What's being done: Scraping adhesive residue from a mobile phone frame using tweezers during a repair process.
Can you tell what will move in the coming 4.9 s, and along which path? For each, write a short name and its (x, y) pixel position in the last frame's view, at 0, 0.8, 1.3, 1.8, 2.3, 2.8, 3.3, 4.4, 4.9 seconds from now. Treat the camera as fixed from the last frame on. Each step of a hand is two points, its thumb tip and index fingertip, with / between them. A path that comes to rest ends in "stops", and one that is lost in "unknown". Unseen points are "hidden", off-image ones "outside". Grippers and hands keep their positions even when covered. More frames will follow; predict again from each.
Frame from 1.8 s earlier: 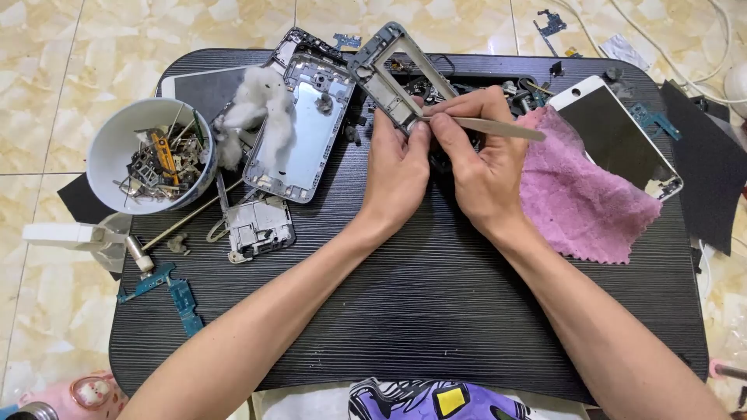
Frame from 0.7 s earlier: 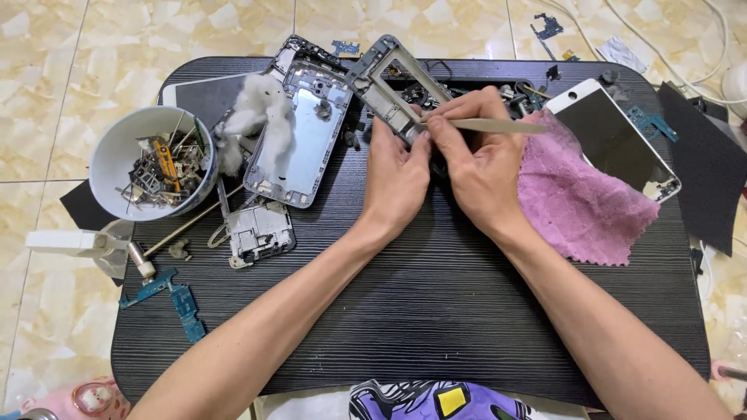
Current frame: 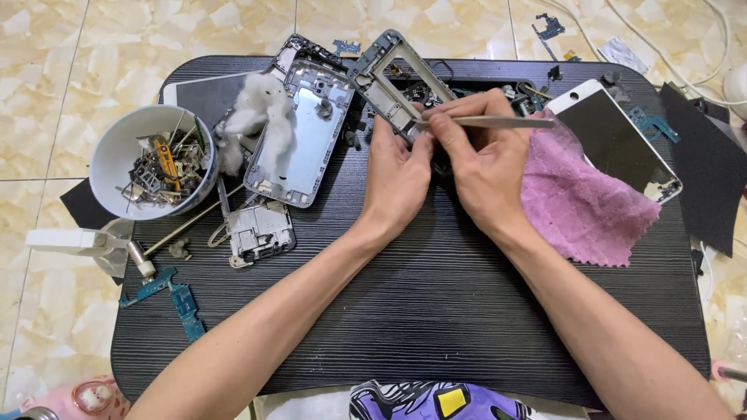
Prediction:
curved metal tweezers: (489, 121) (482, 125) (482, 126) (473, 132) (478, 135) (474, 140) (480, 138) (480, 143) (477, 145)
left hand: (420, 141)/(411, 109) (421, 142)/(409, 104) (412, 146)/(405, 121) (412, 147)/(404, 120) (419, 123)/(415, 98) (416, 136)/(412, 106) (432, 136)/(425, 92) (429, 139)/(419, 106) (422, 146)/(414, 112)
right hand: (432, 114)/(444, 120) (425, 118)/(437, 124) (432, 113)/(444, 122) (422, 119)/(437, 127) (428, 116)/(440, 120) (424, 121)/(439, 126) (423, 118)/(440, 127) (418, 125)/(436, 134) (426, 125)/(443, 133)

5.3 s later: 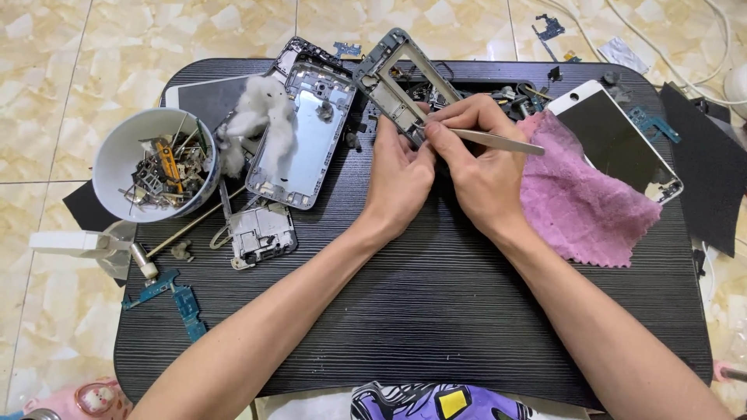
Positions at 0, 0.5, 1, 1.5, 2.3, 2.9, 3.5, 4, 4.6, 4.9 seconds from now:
gray metal phone frame: (410, 90) (409, 88) (414, 85) (408, 95) (414, 90) (410, 89) (411, 100) (425, 101) (422, 109) (453, 122)
curved metal tweezers: (482, 138) (475, 146) (481, 139) (471, 152) (480, 138) (478, 144) (490, 139) (519, 128) (537, 123) (543, 116)
left hand: (432, 139)/(426, 100) (431, 140)/(427, 102) (428, 147)/(429, 111) (417, 150)/(420, 116) (429, 138)/(429, 103) (423, 144)/(423, 106) (433, 134)/(419, 100) (343, 91)/(445, 97) (366, 111)/(397, 121) (407, 98)/(450, 124)
right hand: (429, 120)/(445, 129) (427, 123)/(440, 133) (429, 117)/(437, 125) (414, 133)/(429, 141) (427, 121)/(436, 130) (416, 128)/(432, 135) (440, 113)/(455, 122) (480, 98)/(492, 113) (499, 91)/(509, 98) (509, 85)/(516, 89)

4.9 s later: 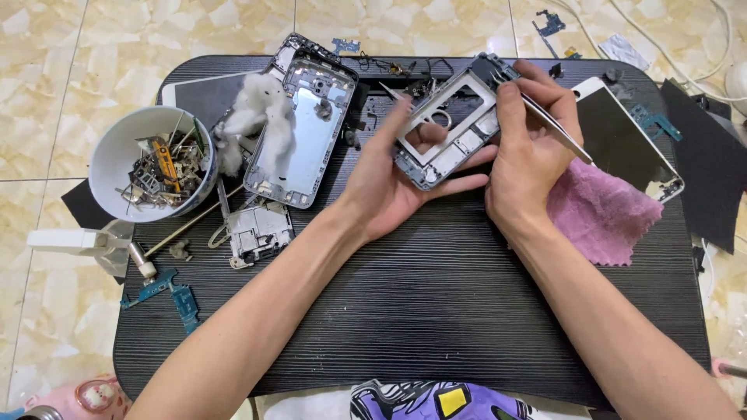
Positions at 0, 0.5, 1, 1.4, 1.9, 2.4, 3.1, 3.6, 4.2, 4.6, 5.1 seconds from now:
gray metal phone frame: (453, 121) (443, 129) (425, 121) (414, 123) stops
curved metal tweezers: (544, 115) (524, 117) (517, 114) (511, 117) (491, 144) (494, 144) (488, 152) (487, 154) (493, 144) (497, 145) (500, 138)
left hand: (406, 97)/(450, 123) (433, 120)/(456, 103) (445, 150)/(417, 86) (450, 135)/(427, 89) (437, 129)/(419, 89) (437, 126)/(419, 90) (436, 126)/(418, 92) (441, 121)/(418, 86) (435, 124)/(414, 88) stops
right hand: (509, 84)/(517, 87) (481, 90)/(488, 90) (467, 99)/(471, 113) (456, 104)/(470, 111) (441, 120)/(456, 128) (444, 116)/(460, 124) (443, 116)/(455, 128) (440, 120)/(455, 129) (439, 115)/(456, 127) (447, 111)/(461, 123) (450, 106)/(461, 121)

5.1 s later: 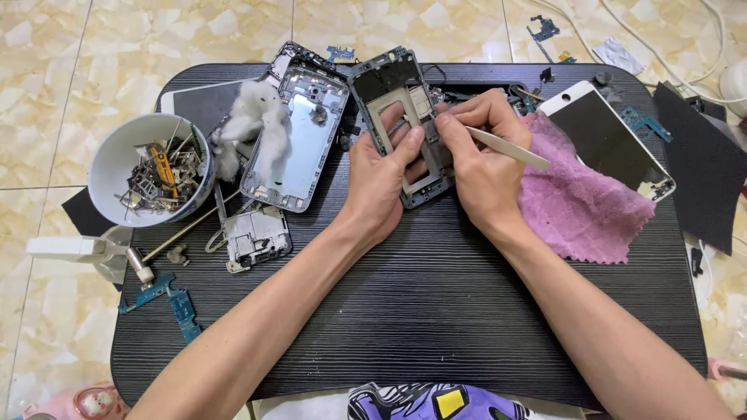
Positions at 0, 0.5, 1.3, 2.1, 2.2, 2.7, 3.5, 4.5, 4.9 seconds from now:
gray metal phone frame: (404, 127) (403, 127) (398, 122) (406, 128) (405, 128) (392, 127) (404, 101) stops
curved metal tweezers: (491, 140) (492, 140) (484, 141) (494, 124) (498, 124) (476, 131) (488, 143) (481, 147) (477, 151)
left hand: (425, 124)/(405, 97) (420, 126)/(405, 98) (416, 115)/(407, 86) (380, 97)/(403, 76) (367, 93)/(433, 103) (384, 82)/(422, 106) (414, 146)/(426, 116) (404, 130)/(406, 100) (405, 129)/(410, 102)
right hand: (442, 110)/(453, 124) (439, 112)/(452, 125) (429, 120)/(447, 126) (441, 101)/(454, 105) (449, 100)/(461, 111) (434, 117)/(441, 114) (450, 121)/(467, 130) (448, 130)/(460, 132) (444, 134)/(455, 137)

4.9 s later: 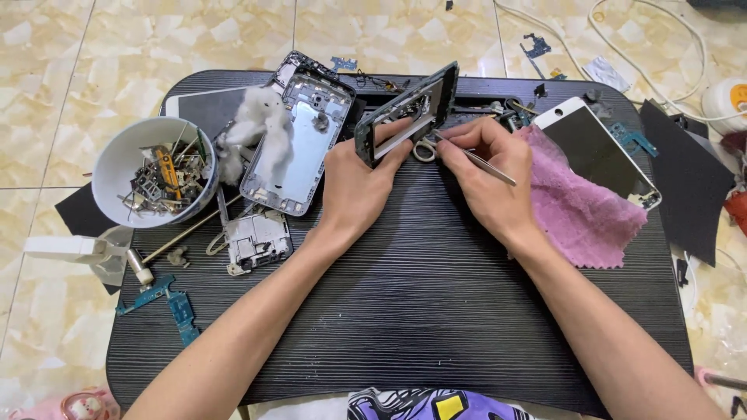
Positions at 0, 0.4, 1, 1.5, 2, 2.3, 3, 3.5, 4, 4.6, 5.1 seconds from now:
curved metal tweezers: (474, 159) (477, 154) (475, 156) (476, 152) (480, 151) (477, 154) (490, 139) (487, 140) (487, 141) (490, 137) (487, 144)
left hand: (405, 136)/(410, 110) (406, 139)/(412, 115) (406, 142)/(408, 119) stops
right hand: (443, 142)/(453, 145) (445, 139)/(454, 142) (442, 142)/(451, 148) (444, 139)/(452, 144) (447, 140)/(453, 142) (445, 142)/(453, 144) (458, 128)/(465, 126) (455, 128)/(462, 131) (454, 129)/(460, 131) (450, 134)/(466, 125) (446, 134)/(458, 133)

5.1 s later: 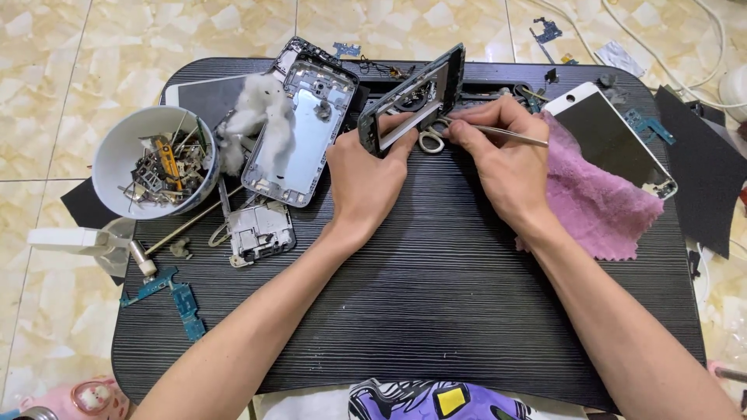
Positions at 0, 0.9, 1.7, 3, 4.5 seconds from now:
right hand: (452, 122)/(464, 121) (452, 124)/(462, 124) (450, 125)/(461, 126) (449, 124)/(460, 129) (446, 132)/(458, 135)

